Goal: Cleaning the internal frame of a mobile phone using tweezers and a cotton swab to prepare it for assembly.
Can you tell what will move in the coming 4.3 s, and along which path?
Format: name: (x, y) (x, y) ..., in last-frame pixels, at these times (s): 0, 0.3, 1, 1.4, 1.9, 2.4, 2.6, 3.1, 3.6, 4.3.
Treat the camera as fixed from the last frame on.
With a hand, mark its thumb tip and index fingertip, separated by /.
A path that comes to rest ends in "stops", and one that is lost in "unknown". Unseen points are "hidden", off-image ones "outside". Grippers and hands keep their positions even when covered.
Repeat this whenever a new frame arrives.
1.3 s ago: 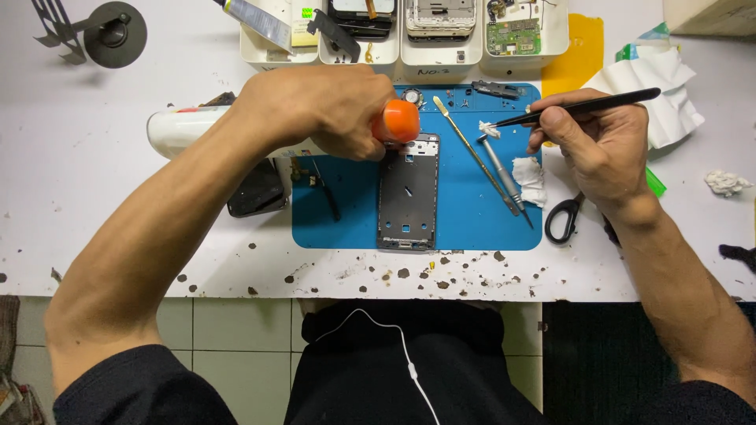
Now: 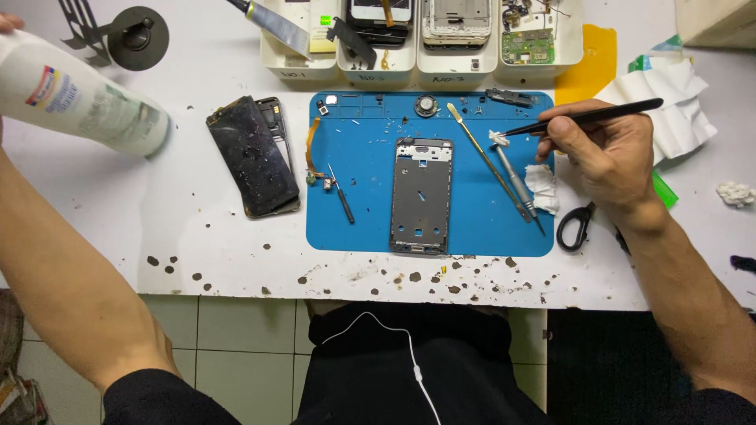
black tweezers: (585, 117) (582, 117) (478, 139) (481, 145) (467, 148) (465, 150) (461, 150) (459, 152) (464, 150) (452, 153)
small white cotton wad: (499, 138) (497, 135) (414, 138) (419, 141) (410, 135) (409, 133) (406, 131) stops
right hand: (549, 122)/(540, 120) (544, 124)/(537, 119) (451, 143)/(443, 134) (449, 147)/(442, 143) (443, 144)/(436, 141) (444, 145)/(434, 142) (441, 144)/(432, 142) (439, 144)/(429, 143) (442, 152)/(434, 138) (427, 153)/(421, 137)

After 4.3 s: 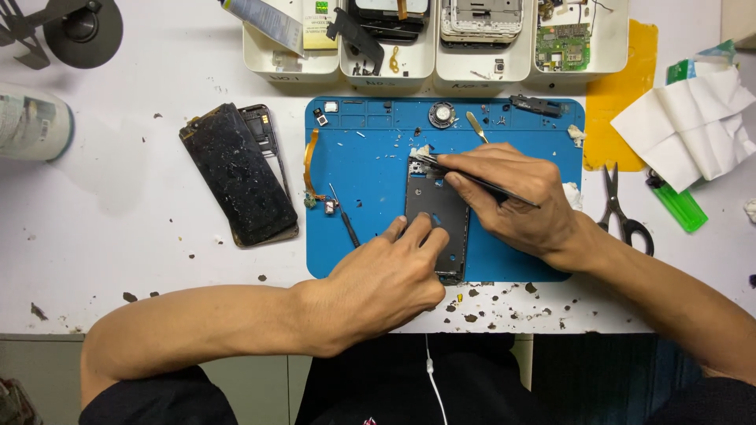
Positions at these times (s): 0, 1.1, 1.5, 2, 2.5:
black tweezers: (478, 181) (475, 184) (476, 201) (478, 207) (477, 180)
small white cotton wad: (421, 151) (415, 155) (416, 173) (415, 183) (420, 155)
right hand: (448, 179)/(442, 160) (441, 179)/(433, 169) (441, 194)/(434, 188) (441, 203)/(434, 193) (447, 172)/(440, 162)

